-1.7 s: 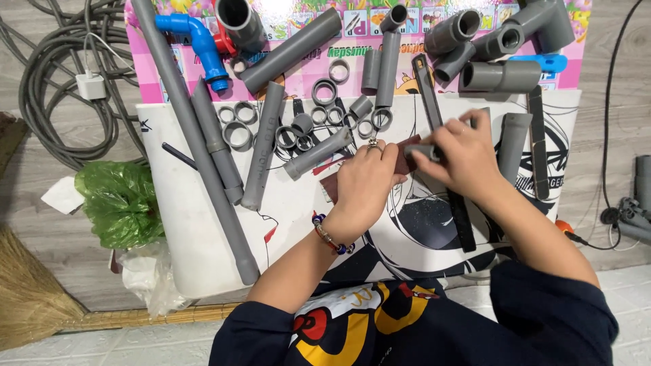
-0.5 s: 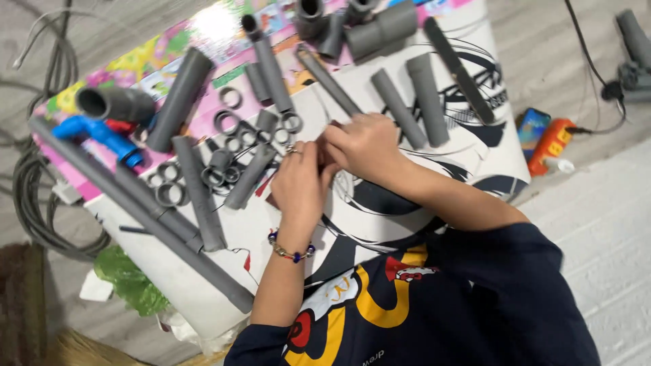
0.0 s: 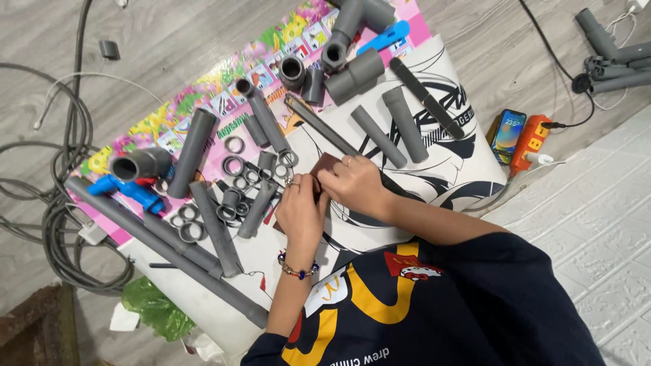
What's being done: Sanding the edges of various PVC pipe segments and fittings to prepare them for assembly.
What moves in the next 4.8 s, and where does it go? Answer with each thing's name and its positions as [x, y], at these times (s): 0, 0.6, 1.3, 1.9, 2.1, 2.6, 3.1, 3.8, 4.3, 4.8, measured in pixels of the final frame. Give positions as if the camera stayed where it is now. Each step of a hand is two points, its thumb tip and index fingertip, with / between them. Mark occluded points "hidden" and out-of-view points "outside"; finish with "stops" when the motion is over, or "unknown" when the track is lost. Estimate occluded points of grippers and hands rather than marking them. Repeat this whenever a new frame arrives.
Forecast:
reddish-brown sandpaper: [317, 175] [314, 176] [312, 181] [308, 195] [307, 194] [319, 186] [314, 197] [309, 185] [308, 187] [314, 189]
left hand: [328, 194]/[314, 190] [328, 194]/[307, 175] [327, 193]/[307, 182] [333, 192]/[315, 184] [329, 193]/[313, 185] [330, 194]/[318, 183] [326, 195]/[317, 179] [331, 203]/[312, 181] stops
right hand: [319, 169]/[330, 175] [310, 172]/[318, 180] [315, 166]/[328, 180] [317, 165]/[329, 181] [318, 168]/[330, 185] [322, 184]/[338, 199] [312, 178]/[327, 193] [311, 175]/[329, 175] [313, 181]/[326, 195] [317, 183]/[331, 189]

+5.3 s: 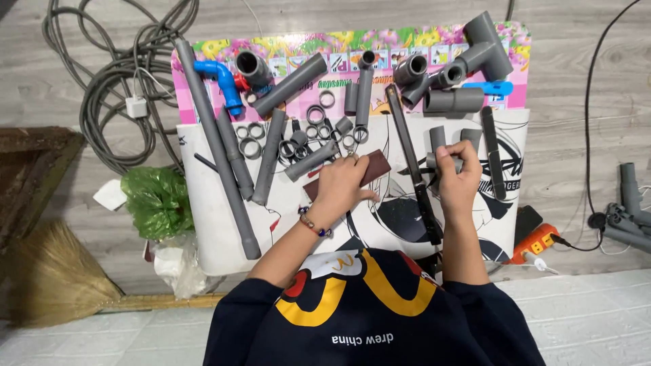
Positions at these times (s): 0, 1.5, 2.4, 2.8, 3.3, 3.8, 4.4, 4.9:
short grey PVC pipe piece: [444, 162] [405, 179] [344, 121] [298, 101] [297, 95] stops
reddish-brown sandpaper: [356, 174] [350, 177] [343, 178] [336, 175] [345, 175] [345, 164] [361, 163] [370, 159]
left hand: [374, 200]/[363, 167] [357, 187]/[354, 176] [341, 188]/[344, 173] [331, 189]/[335, 176] [340, 196]/[339, 173] [344, 180]/[334, 159] [351, 167]/[356, 161] [360, 166]/[369, 157]
right hand: [440, 149]/[440, 157] [400, 184]/[406, 171] [340, 129]/[340, 111] [306, 111]/[301, 98] [432, 198]/[442, 202] [421, 213]/[434, 218] stops

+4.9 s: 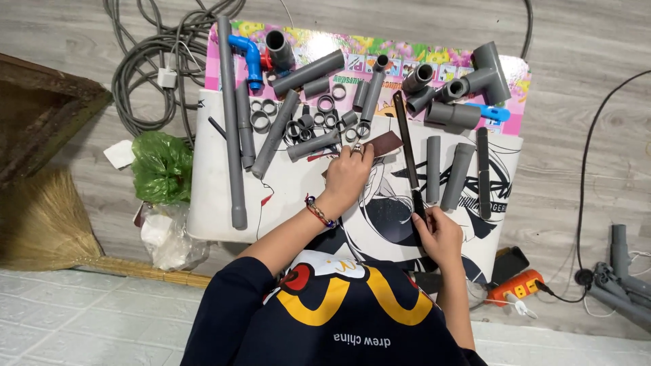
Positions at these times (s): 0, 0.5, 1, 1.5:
reddish-brown sandpaper: [372, 149] [376, 141] [393, 174] [369, 133]
left hand: [363, 155]/[371, 147] [362, 148]/[372, 139] [381, 178]/[390, 169] [358, 152]/[367, 128]

